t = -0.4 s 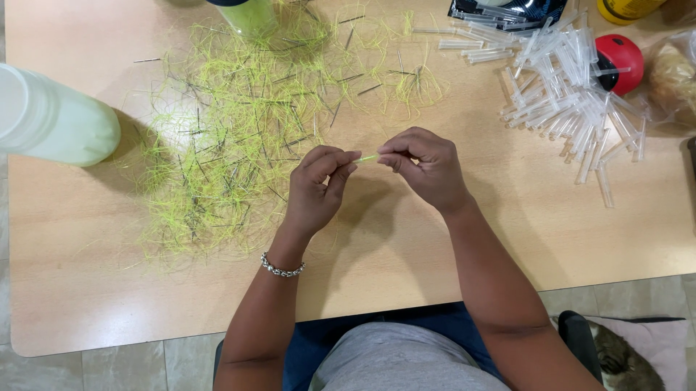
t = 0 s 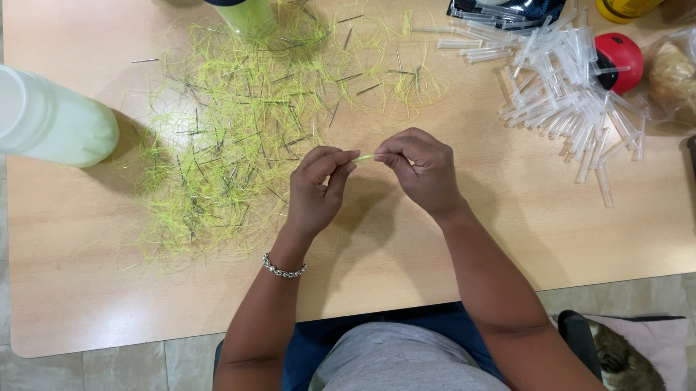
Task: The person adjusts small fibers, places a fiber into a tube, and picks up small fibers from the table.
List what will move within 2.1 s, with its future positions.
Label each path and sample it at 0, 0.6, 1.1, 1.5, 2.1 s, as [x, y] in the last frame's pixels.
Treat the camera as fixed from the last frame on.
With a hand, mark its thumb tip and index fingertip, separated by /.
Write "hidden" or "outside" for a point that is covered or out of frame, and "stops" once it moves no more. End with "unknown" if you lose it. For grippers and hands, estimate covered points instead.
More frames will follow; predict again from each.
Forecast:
needle with yellow-green fiber: [364, 157] [365, 159] [358, 165] [367, 174] [365, 179]
left hand: [351, 162]/[358, 152] [354, 162]/[361, 151] [359, 171]/[359, 173] [363, 174]/[365, 178] [367, 181]/[366, 183]
right hand: [378, 150]/[377, 153] [378, 157]/[378, 143] [376, 167]/[371, 152] [365, 179]/[363, 164] [366, 184]/[362, 172]

